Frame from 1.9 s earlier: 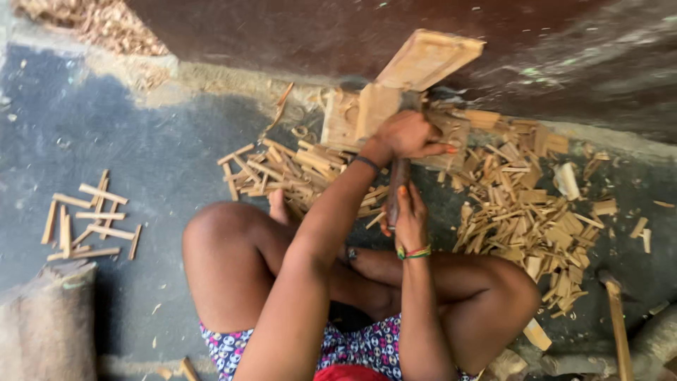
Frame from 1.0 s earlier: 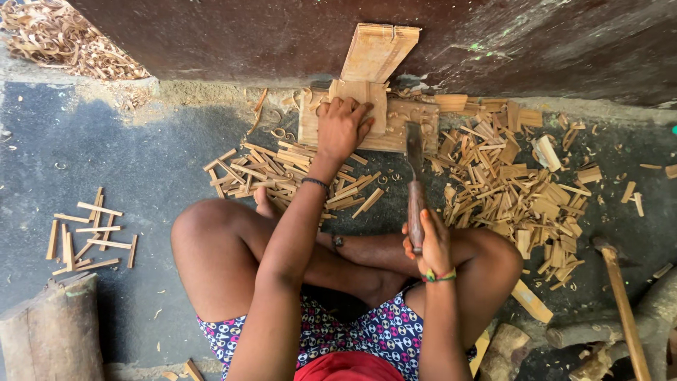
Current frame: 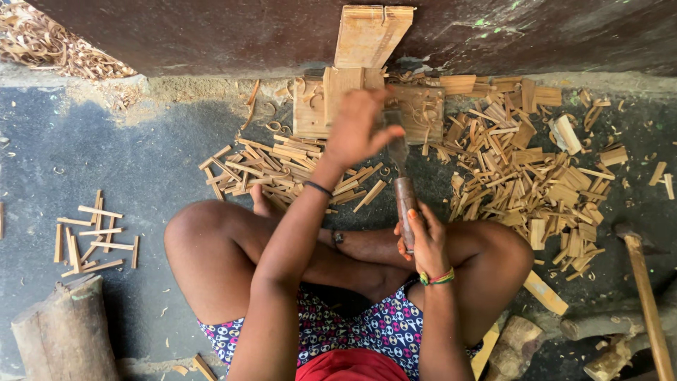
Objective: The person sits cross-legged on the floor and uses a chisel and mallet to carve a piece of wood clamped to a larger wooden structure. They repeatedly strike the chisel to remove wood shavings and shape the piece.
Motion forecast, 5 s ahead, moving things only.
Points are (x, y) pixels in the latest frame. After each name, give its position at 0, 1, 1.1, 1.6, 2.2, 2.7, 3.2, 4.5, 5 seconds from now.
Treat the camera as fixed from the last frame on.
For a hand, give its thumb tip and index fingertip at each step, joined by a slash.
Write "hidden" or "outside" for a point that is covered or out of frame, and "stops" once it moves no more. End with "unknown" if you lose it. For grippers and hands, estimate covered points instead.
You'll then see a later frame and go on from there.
wide chisel with wooden handle: (402, 180) (389, 181) (388, 179) (392, 175) (393, 179) (395, 179) (394, 178) (390, 175) (384, 160)
left hand: (402, 133)/(389, 96) (425, 163)/(406, 162) (424, 159)/(401, 161) (431, 152)/(411, 154) (428, 159)/(406, 160) (430, 160)/(409, 160) (430, 160)/(407, 163) (426, 152)/(406, 155) (420, 139)/(401, 143)
right hand: (412, 211)/(405, 200) (402, 209)/(392, 199) (401, 208)/(391, 199) (402, 202)/(390, 196) (401, 208)/(394, 197) (404, 209)/(397, 198) (405, 207)/(396, 197) (402, 202)/(389, 197) (393, 187)/(381, 182)

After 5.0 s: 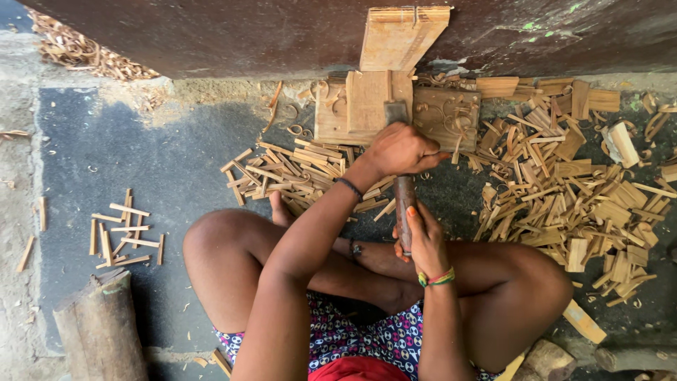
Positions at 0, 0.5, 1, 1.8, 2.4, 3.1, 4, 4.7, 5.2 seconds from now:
wide chisel with wooden handle: (403, 179) (403, 154) (404, 158) (453, 205) (436, 203) (416, 199) (415, 198) (410, 187) (406, 165)
thin wooden stick: (389, 88) (389, 88) (388, 92) (387, 98) (379, 103) stops
left hand: (443, 160)/(423, 161) (448, 135)/(422, 136) (415, 150)/(400, 142) (398, 124)/(394, 107) (402, 128)/(388, 80) (457, 190)/(439, 182) (455, 186)/(431, 179) (453, 180)/(423, 165) (453, 158)/(428, 145)
right hand: (411, 209)/(399, 200) (406, 181)/(394, 178) (416, 185)/(400, 188) (456, 238)/(446, 234) (439, 238)/(435, 228) (418, 232)/(416, 224) (418, 230)/(417, 217) (411, 219)/(408, 213) (406, 194)/(403, 190)

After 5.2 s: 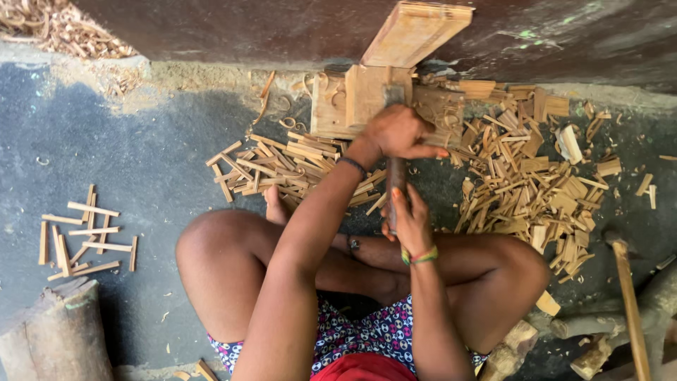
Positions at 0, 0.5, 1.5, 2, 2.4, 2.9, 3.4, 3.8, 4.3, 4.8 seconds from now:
wide chisel with wooden handle: (396, 161) (387, 147) (411, 210) (406, 202) (402, 193) (404, 190) (403, 191) (402, 189) (397, 185) (394, 156)
left hand: (441, 154)/(414, 142) (438, 136)/(417, 125) (451, 198)/(431, 193) (446, 182)/(430, 179) (440, 174)/(428, 170) (440, 170)/(422, 169) (440, 169)/(420, 170) (439, 167)/(420, 167) (435, 166)/(419, 163) (437, 141)/(419, 138)
right hand: (397, 189)/(391, 185) (391, 177)/(381, 183) (414, 250)/(418, 230) (413, 236)/(421, 204) (414, 226)/(417, 197) (411, 224)/(418, 195) (411, 225)/(417, 195) (409, 222)/(415, 193) (401, 218)/(408, 191) (395, 189)/(406, 162)

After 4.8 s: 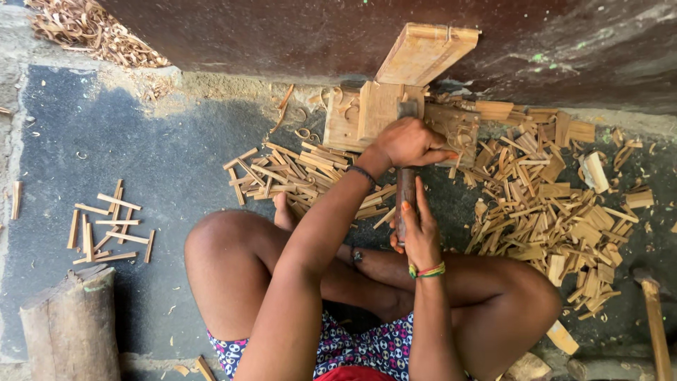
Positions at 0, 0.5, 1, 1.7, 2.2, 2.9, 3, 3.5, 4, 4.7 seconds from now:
wide chisel with wooden handle: (406, 173) (404, 163) (447, 175) (439, 202) (428, 205) (410, 210) (411, 208) (407, 205) (403, 199) (400, 166)
thin wooden stick: (403, 94) (403, 94) (403, 94) (390, 110) (381, 111) (391, 112) stops
left hand: (451, 160)/(434, 156) (451, 153)/(434, 145) (395, 150)/(391, 134) (398, 143)/(395, 118) (388, 133)/(388, 97) (450, 207)/(429, 195) (450, 206)/(427, 195) (447, 198)/(423, 191) (444, 189)/(422, 185) (441, 156)/(415, 151)
right hand: (405, 205)/(419, 180) (399, 195)/(416, 169) (445, 213)/(452, 187) (439, 237)/(450, 212) (428, 240)/(438, 215) (420, 242)/(421, 218) (420, 242)/(421, 217) (418, 238)/(418, 213) (408, 233)/(411, 210) (401, 195)/(406, 177)

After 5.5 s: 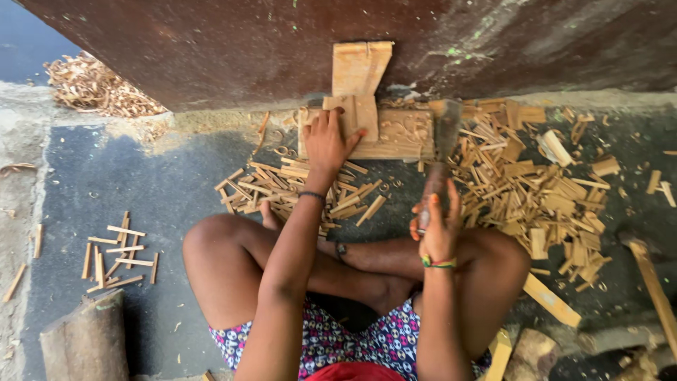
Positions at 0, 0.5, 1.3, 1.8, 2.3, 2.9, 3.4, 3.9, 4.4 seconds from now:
wide chisel with wooden handle: (438, 167) (467, 211) (454, 215) (450, 212) (461, 209) (452, 211) (441, 210) (443, 209) (444, 203)
thin wooden stick: (354, 112) (325, 123) (36, 273) stops
thin wooden stick: hidden hidden hidden hidden hidden hidden (338, 176) (352, 150) (367, 106)
left hand: (362, 129)/(340, 112) (313, 143)/(307, 136) (202, 257)/(191, 235) (290, 261)/(275, 245) (315, 206)/(308, 195) (338, 178)/(325, 168) (343, 182)/(331, 180) (360, 156)/(344, 160) (377, 113)/(357, 116)
right hand: (433, 196)/(447, 179) (456, 248)/(469, 230) (449, 248)/(461, 235) (442, 244)/(455, 232) (456, 243)/(465, 232) (448, 245)/(454, 232) (437, 245)/(447, 231) (439, 242)/(448, 229) (441, 235)/(452, 223)

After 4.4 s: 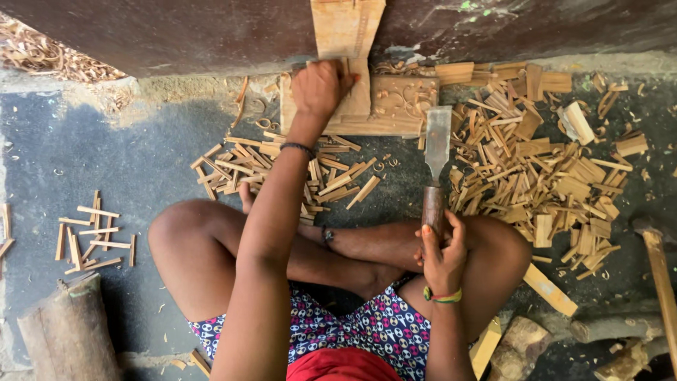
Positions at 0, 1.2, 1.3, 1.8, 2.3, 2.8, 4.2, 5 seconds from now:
wide chisel with wooden handle: (433, 188) (393, 187) (392, 184) (381, 183) (370, 183) (366, 176) (421, 146) (402, 174)
thin wooden stick: (345, 69) (340, 84) stops
left hand: (358, 76)/(335, 81) (347, 109)/(334, 75) (349, 109)/(331, 73) (386, 153)/(380, 112) (410, 172)/(388, 165) (406, 160)/(383, 158) (358, 139)/(340, 99) (354, 133)/(332, 87)
right hand: (426, 225)/(440, 211) (395, 224)/(407, 198) (395, 221)/(406, 195) (385, 218)/(394, 192) (380, 216)/(385, 192) (377, 208)/(381, 186) (423, 182)/(421, 164) (402, 209)/(414, 186)

